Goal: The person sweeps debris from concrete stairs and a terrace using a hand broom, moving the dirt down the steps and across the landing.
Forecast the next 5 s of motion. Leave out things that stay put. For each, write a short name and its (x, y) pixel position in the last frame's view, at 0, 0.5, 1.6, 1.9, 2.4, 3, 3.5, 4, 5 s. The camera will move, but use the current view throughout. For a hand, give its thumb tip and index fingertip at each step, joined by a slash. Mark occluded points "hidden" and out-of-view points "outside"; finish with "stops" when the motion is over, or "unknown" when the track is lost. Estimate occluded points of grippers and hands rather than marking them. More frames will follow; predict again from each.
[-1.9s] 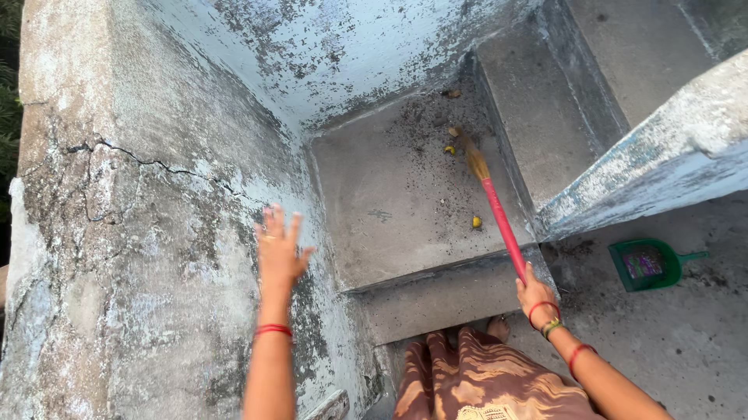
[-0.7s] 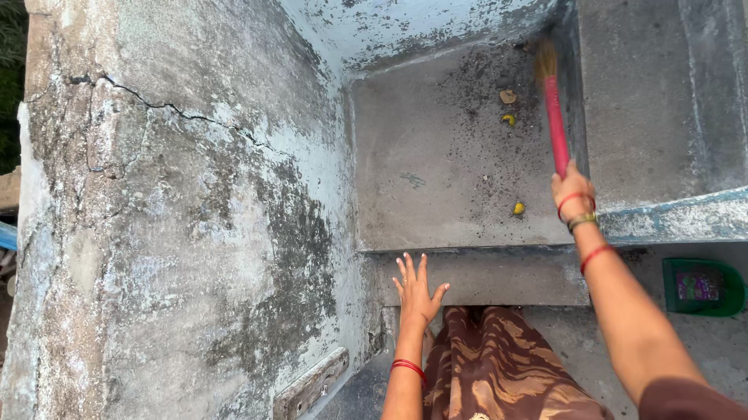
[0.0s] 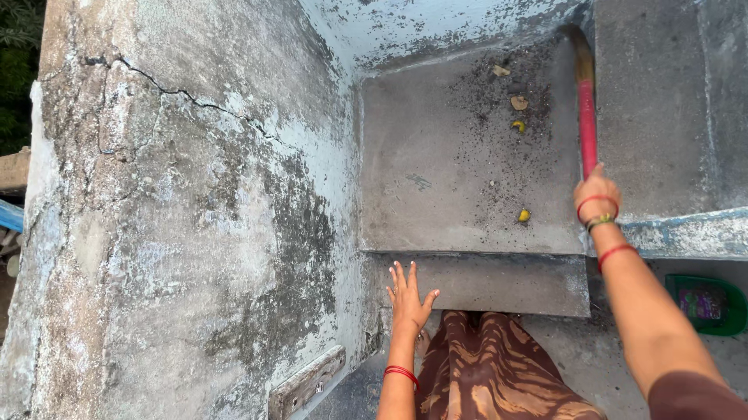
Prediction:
grass hand broom with pink-red handle: (587, 114) (574, 105) (587, 84) (595, 88) (537, 101) (502, 186) (539, 158) (563, 172) (501, 253)
right hand: (581, 180)/(604, 160) (595, 188)/(604, 164) (604, 122)/(613, 115) (628, 163)/(638, 138) (586, 180)/(588, 155) (584, 247)/(571, 221) (582, 226)/(583, 202) (583, 250)/(598, 228) (579, 338)/(584, 308)

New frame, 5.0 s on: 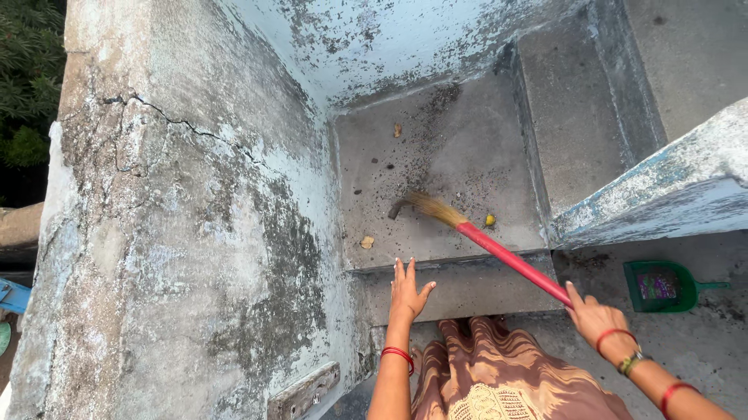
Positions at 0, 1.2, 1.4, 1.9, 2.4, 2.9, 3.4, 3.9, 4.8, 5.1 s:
grass hand broom with pink-red handle: (485, 241) (477, 299) (514, 268) (493, 322) (461, 354) (474, 368) (475, 341) (457, 372) (529, 212) (480, 208)
left hand: (435, 284)/(410, 257) (426, 305)/(407, 271) (418, 312)/(401, 279) (416, 326)/(402, 291) (417, 335)/(405, 298) (423, 345)/(412, 307) (437, 358)/(426, 318) (442, 355)/(431, 316) (439, 317)/(415, 287) (449, 316)/(422, 287)
right hand: (564, 307)/(564, 281) (543, 370)/(541, 340) (551, 346)/(561, 322) outside/(557, 388) outside/(531, 415) outside outside/(525, 402) outside/(514, 419) (525, 280)/(540, 271) (529, 270)/(534, 251)

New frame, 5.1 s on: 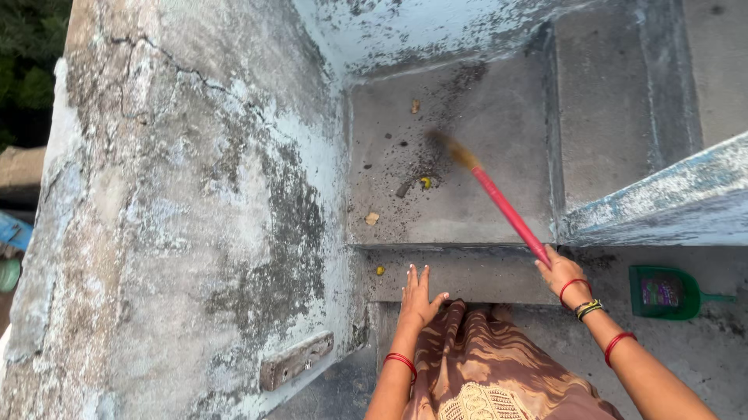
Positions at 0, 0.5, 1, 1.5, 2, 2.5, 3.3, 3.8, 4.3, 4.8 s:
grass hand broom with pink-red handle: (493, 194) (483, 158) (520, 182) (451, 235) (535, 196) (552, 190) (558, 248) (500, 296) (450, 364) (458, 321)
left hand: (447, 296)/(423, 265) (457, 315)/(427, 287) (452, 315)/(421, 290) (452, 314)/(421, 290) (450, 313)/(419, 289) (452, 310)/(421, 286) (445, 312)/(417, 282) (426, 330)/(403, 298) (427, 349)/(406, 315) (455, 335)/(480, 338)
right hand: (534, 260)/(542, 243) (519, 205)/(524, 190) (565, 245)/(570, 227) (519, 278)/(511, 256) (562, 254)/(574, 234) (596, 270)/(610, 252) (581, 324)/(590, 313) (554, 392)/(559, 363) outside outside

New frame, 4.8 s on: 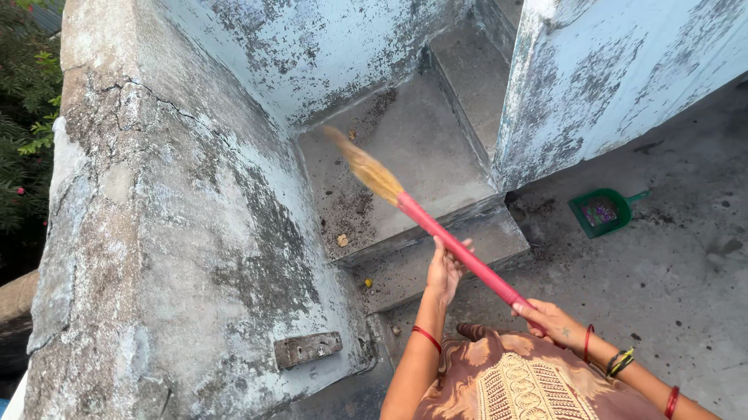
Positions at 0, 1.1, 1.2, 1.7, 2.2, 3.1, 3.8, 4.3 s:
grass hand broom with pink-red handle: (435, 230) (476, 211) (474, 193) (461, 187) (434, 152) (427, 84) (387, 93) (415, 79)
left hand: (435, 239)/(459, 240) (486, 217)/(487, 221) (480, 233)/(447, 228) (356, 200)/(333, 172) (247, 170)/(233, 161) (184, 118)/(145, 96) (186, 140)/(150, 119) (188, 139)/(150, 119)
right hand: (521, 303)/(512, 313) (550, 274)/(538, 253) (547, 256)/(539, 235) (497, 238)/(495, 219) (467, 201)/(478, 193) (454, 116)/(455, 98) (420, 117)/(419, 100) (444, 108)/(447, 92)

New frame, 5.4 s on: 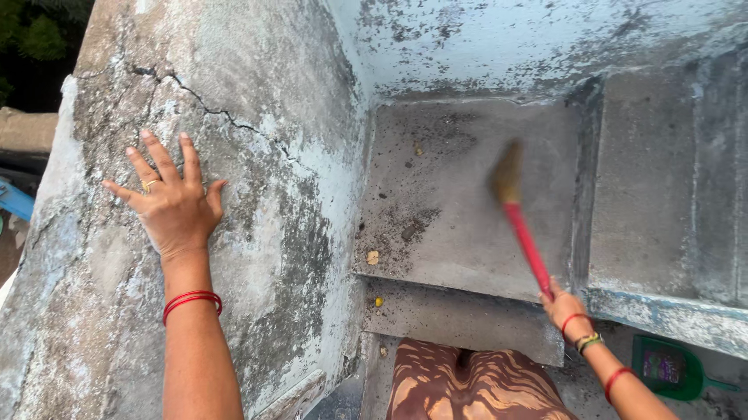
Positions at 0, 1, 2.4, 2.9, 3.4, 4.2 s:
grass hand broom with pink-red handle: (519, 224) (551, 180) (542, 184) (582, 172) (556, 169) (504, 186)
left hand: (223, 177)/(182, 144) (222, 176)/(182, 137) (226, 178)/(186, 138) (228, 178)/(188, 137) (228, 174)/(189, 135) (224, 171)/(184, 123)
right hand: (536, 291)/(549, 270) (548, 227)/(562, 224) (559, 247)/(574, 227) (564, 233)/(584, 234) (551, 238)/(570, 222) (551, 252)/(560, 231)

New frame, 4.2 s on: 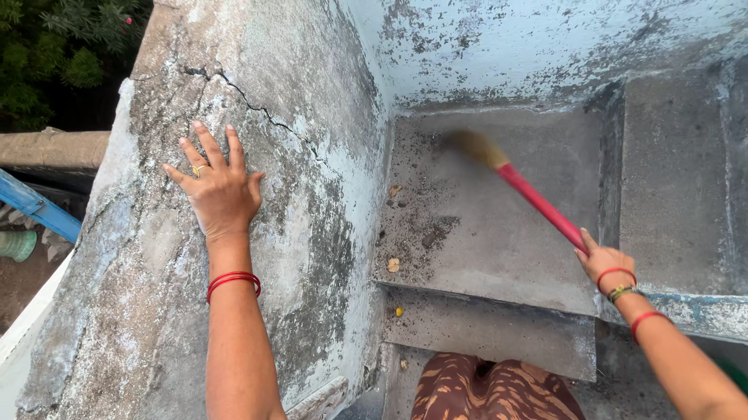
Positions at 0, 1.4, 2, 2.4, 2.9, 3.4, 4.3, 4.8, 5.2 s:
grass hand broom with pink-red handle: (524, 188) (554, 340) (586, 367) outside (591, 360) (414, 399) (351, 376) (369, 342) (373, 312)
left hand: (261, 171)/(229, 127) (439, 312)/(440, 271) (455, 381)/(454, 337) outside/(470, 377) outside outside outside outside/(331, 411) (330, 401)/(326, 367)
right hand: (573, 251)/(582, 231) outside/(602, 417) outside outside outside/(635, 407) outside outside (383, 392)/(391, 383) (389, 372)/(401, 360)

